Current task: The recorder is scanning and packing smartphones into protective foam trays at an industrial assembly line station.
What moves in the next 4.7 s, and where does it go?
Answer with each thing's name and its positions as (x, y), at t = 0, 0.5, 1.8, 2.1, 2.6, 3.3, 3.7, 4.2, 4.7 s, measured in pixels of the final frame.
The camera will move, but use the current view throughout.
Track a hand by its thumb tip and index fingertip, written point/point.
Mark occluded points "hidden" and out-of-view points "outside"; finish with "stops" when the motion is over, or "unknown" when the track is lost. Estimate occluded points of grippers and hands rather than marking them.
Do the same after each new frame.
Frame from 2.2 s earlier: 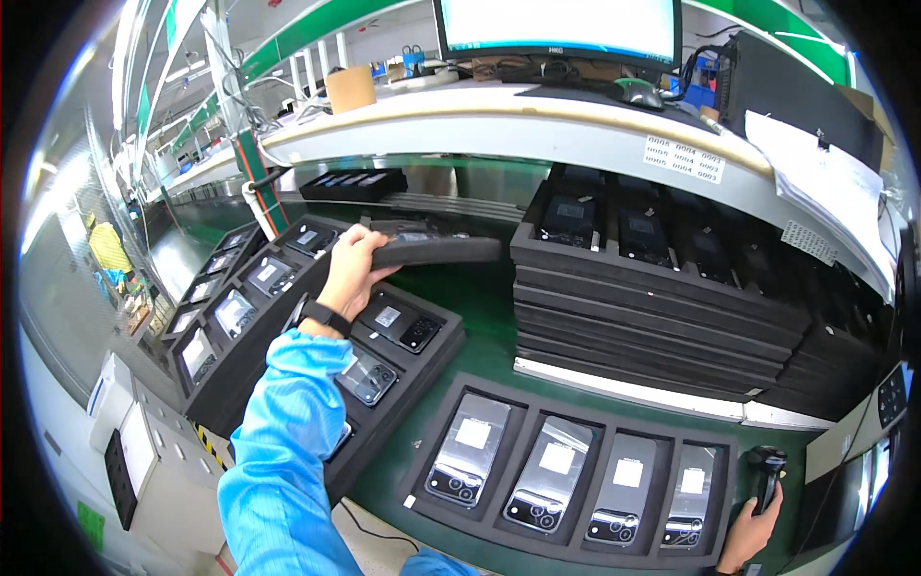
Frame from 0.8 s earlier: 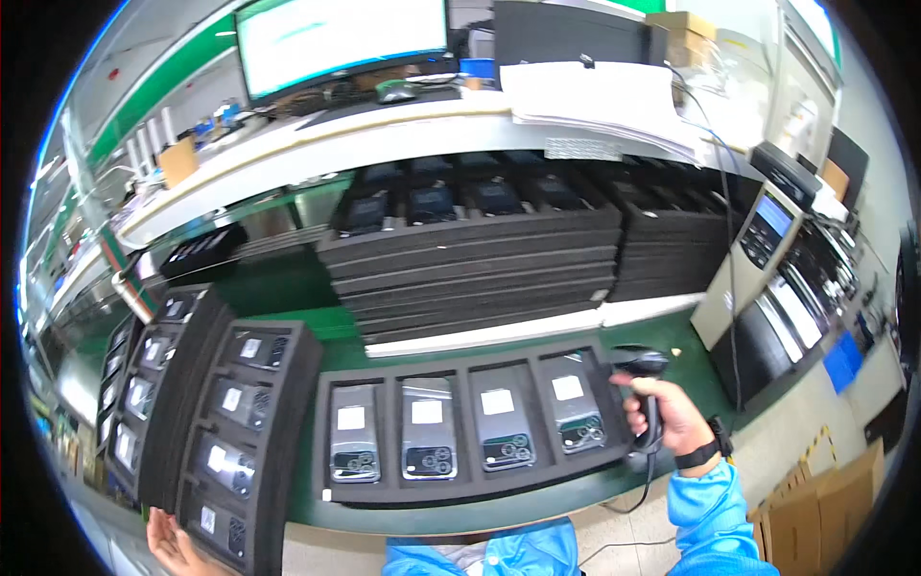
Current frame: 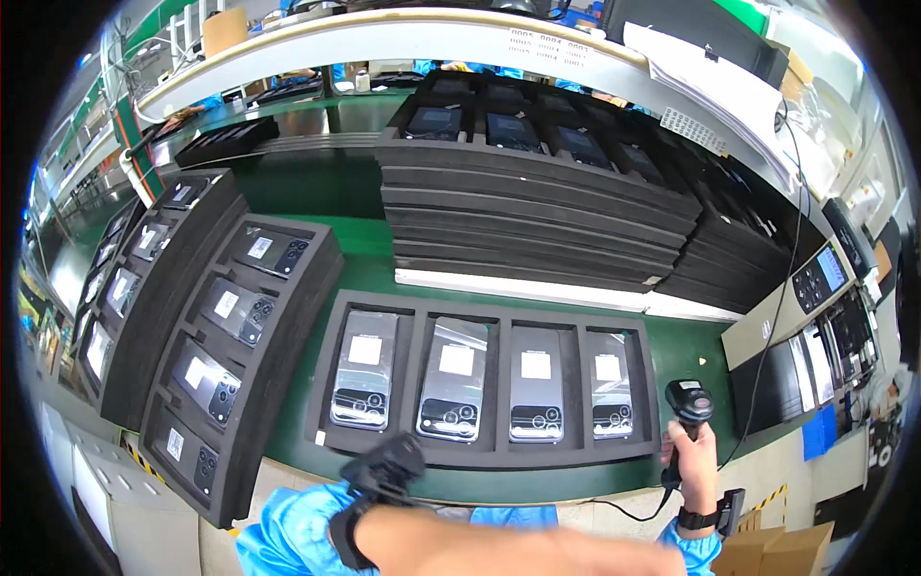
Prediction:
black handheld barcode scanner: (688, 415) (651, 399) (673, 358) (674, 357) (674, 358) (677, 366) stops
smartphone with white sticker: (610, 386) (581, 383) (588, 384) (587, 380) (594, 380) (595, 378) (596, 376) (601, 380) (608, 379)
left hand: outside (593, 348)/(598, 325) (599, 340)/(591, 315) (598, 330)/(587, 308) (587, 328)/(579, 307) stops
right hand: (670, 425)/(670, 419) (632, 402)/(628, 398) (661, 370)/(670, 377) (662, 370)/(671, 378) (654, 369)/(671, 368) (815, 325)/(804, 323) (763, 375)/(755, 373) (810, 324)/(800, 327) (819, 321)/(805, 324)

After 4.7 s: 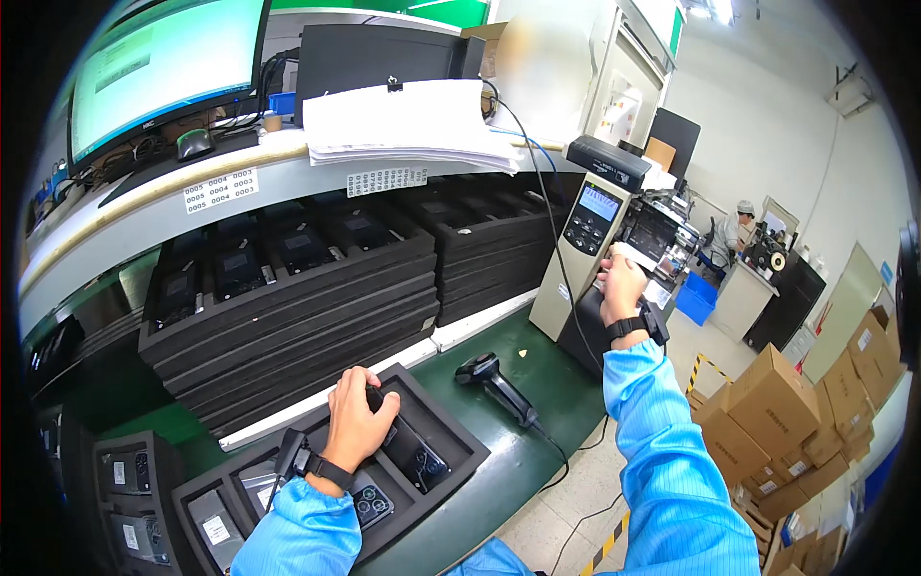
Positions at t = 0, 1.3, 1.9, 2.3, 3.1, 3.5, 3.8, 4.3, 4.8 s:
black handheld barcode scanner: (494, 383) (494, 383) (493, 367) (374, 465) (482, 380) stops
smartphone with white sticker: (413, 452) (417, 450) (380, 447) stops
smartphone with white sticker: (368, 503) (368, 503) (368, 503) (368, 503) (354, 489) (338, 494) stops
left hand: (391, 398)/(372, 385) (405, 398)/(391, 385) (338, 445)/(330, 428) (332, 445)/(325, 429) (354, 451)/(341, 423) (333, 441)/(313, 421) (331, 443)/(316, 418) (329, 442)/(312, 411) (327, 443)/(293, 390)
right hand: (616, 246)/(604, 256) (485, 404)/(508, 408) (493, 387)/(503, 341) (391, 486)/(379, 423) (487, 394)/(491, 357) stops

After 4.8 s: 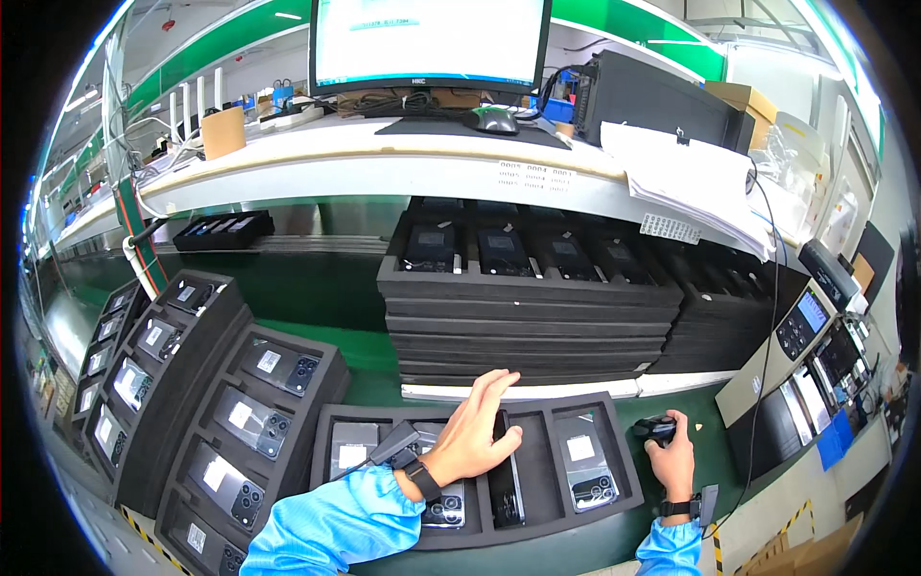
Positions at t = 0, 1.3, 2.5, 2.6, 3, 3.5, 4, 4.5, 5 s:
black handheld barcode scanner: (658, 432) (660, 444) (660, 444) (660, 444) (657, 432) (631, 446) (588, 467) (672, 425) (664, 423)
white printed label: hidden (812, 377) (534, 479) stops
left hand: (517, 431)/(513, 374) (508, 431)/(509, 401) (522, 431)/(514, 414) (523, 437)/(519, 411) (513, 433)/(519, 406) outside unknown
right hand: (653, 444)/(672, 413) (710, 413)/(748, 400) (545, 507)/(557, 510) (562, 496)/(575, 500) (656, 452)/(671, 437) (482, 491)/(484, 498) (590, 490)/(588, 478) (668, 439)/(672, 433) (660, 437)/(666, 436)

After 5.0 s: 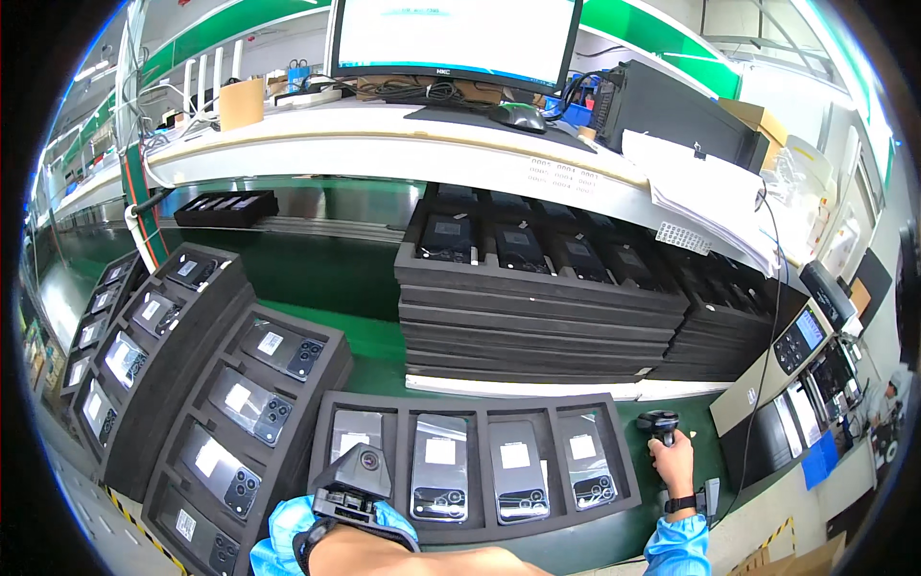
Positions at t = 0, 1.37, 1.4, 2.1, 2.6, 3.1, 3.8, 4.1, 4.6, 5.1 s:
smartphone with white sticker: (439, 467) (439, 467) (439, 467) (439, 467) (439, 467) (446, 475) (451, 483) (447, 481) (425, 468) (439, 484)
white printed label: hidden hidden hidden (811, 394) (808, 407) (662, 461) (551, 459) (510, 458) (468, 458) (473, 481)
right hand: (655, 443)/(660, 443) (655, 443)/(659, 443) (655, 442)/(659, 442) (801, 380)/(793, 377) (787, 402)/(779, 406) (609, 485)/(603, 486) (556, 485)/(558, 493) (527, 476)/(528, 484) (469, 488)/(489, 479) (653, 466)/(679, 447)

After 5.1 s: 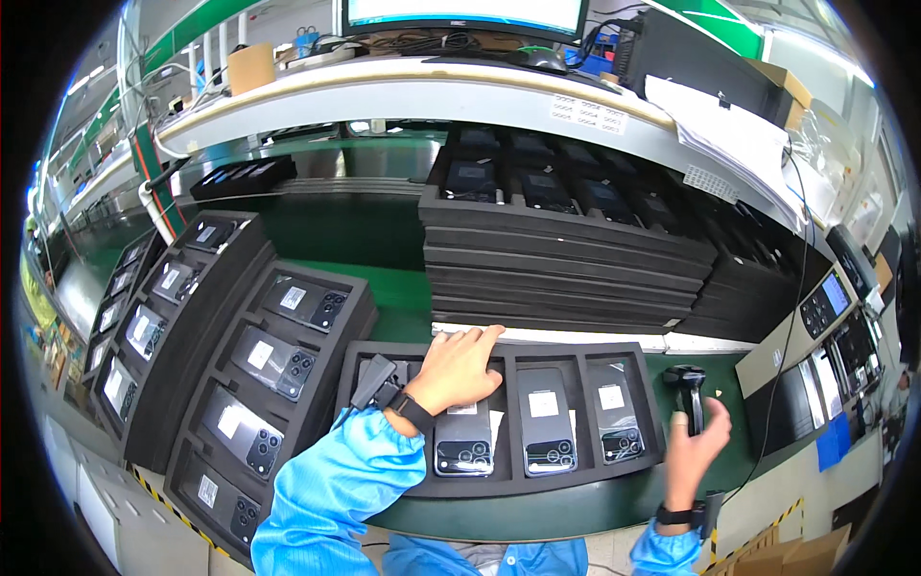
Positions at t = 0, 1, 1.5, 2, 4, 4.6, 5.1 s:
black handheld barcode scanner: (688, 392) (433, 426) (707, 409) (708, 400) (702, 401) (707, 412) (707, 412)
smartphone with white sticker: (403, 377) (403, 377) (392, 430) (403, 429) (389, 427) (396, 424) (398, 425)
left hand: (490, 373)/(494, 329) (399, 324)/(402, 320) (419, 368)/(413, 344) (420, 356)/(420, 331) (405, 353)/(411, 329) (410, 348)/(414, 327) (414, 347)/(419, 325)
right hand: (678, 422)/(705, 404) (421, 459)/(422, 446) (686, 431)/(692, 415) (699, 410)/(704, 409) (695, 407)/(706, 401) unknown

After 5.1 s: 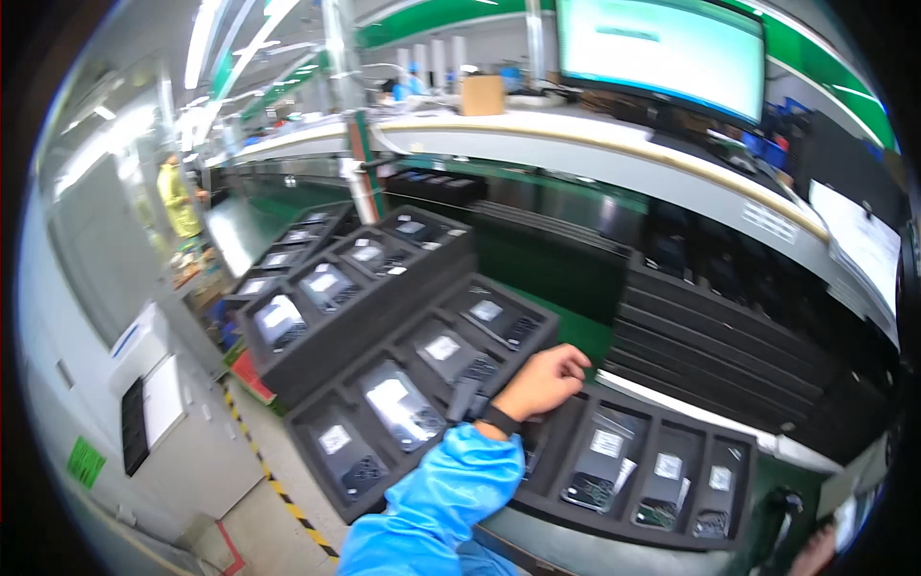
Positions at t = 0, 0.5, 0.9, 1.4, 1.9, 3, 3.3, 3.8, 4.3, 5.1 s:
black handheld barcode scanner: (784, 516) (784, 516) (784, 516) (784, 516) (784, 516) (784, 516) (784, 516) (779, 516) (753, 488) (775, 490)
black foam tray of phones: (640, 468) (640, 468) (640, 468) (640, 465) (736, 445) (747, 297) (745, 279) stops
smartphone with white sticker: (718, 490) (718, 490) (718, 490) (718, 490) (800, 463) (807, 314) (801, 305) (801, 305) hidden hidden
smartphone with white sticker: (665, 481) (665, 481) (665, 481) (665, 481) (746, 455) (768, 286) (764, 284) (764, 284) hidden hidden
smartphone with white sticker: (600, 459) (600, 459) (600, 459) (600, 459) (673, 429) (718, 257) (718, 260) (718, 260) hidden hidden
smartphone with white sticker: (534, 448) (519, 437) (532, 455) (521, 428) (570, 388) (667, 235) (668, 239) (668, 239) hidden hidden
white printed label: hidden hidden hidden (724, 515) (799, 487) hidden hidden hidden hidden hidden
white printed label: (684, 494) (684, 494) (684, 494) (684, 494) (756, 479) hidden hidden hidden hidden hidden
white printed label: (625, 474) (625, 474) (625, 474) (625, 474) (693, 454) hidden hidden hidden hidden hidden
white printed label: hidden (540, 450) (551, 464) (551, 464) (583, 427) hidden hidden hidden hidden hidden
left hand: (575, 386)/(586, 368) (564, 377)/(575, 354) (574, 400)/(583, 379) (475, 473)/(462, 438) (483, 454)/(470, 411) (637, 268)/(600, 235) (604, 346)/(595, 311) (721, 454)/(725, 447) (718, 454)/(723, 449) (722, 465)/(729, 450)
right hand: (831, 530)/(831, 528) (533, 464)/(546, 482) (689, 495)/(689, 500) (713, 529)/(736, 527) (818, 505)/(822, 493) (816, 329)/(831, 330) (801, 424)/(824, 407) (758, 528)/(786, 506) (727, 504)/(764, 468) (757, 511)/(786, 479)

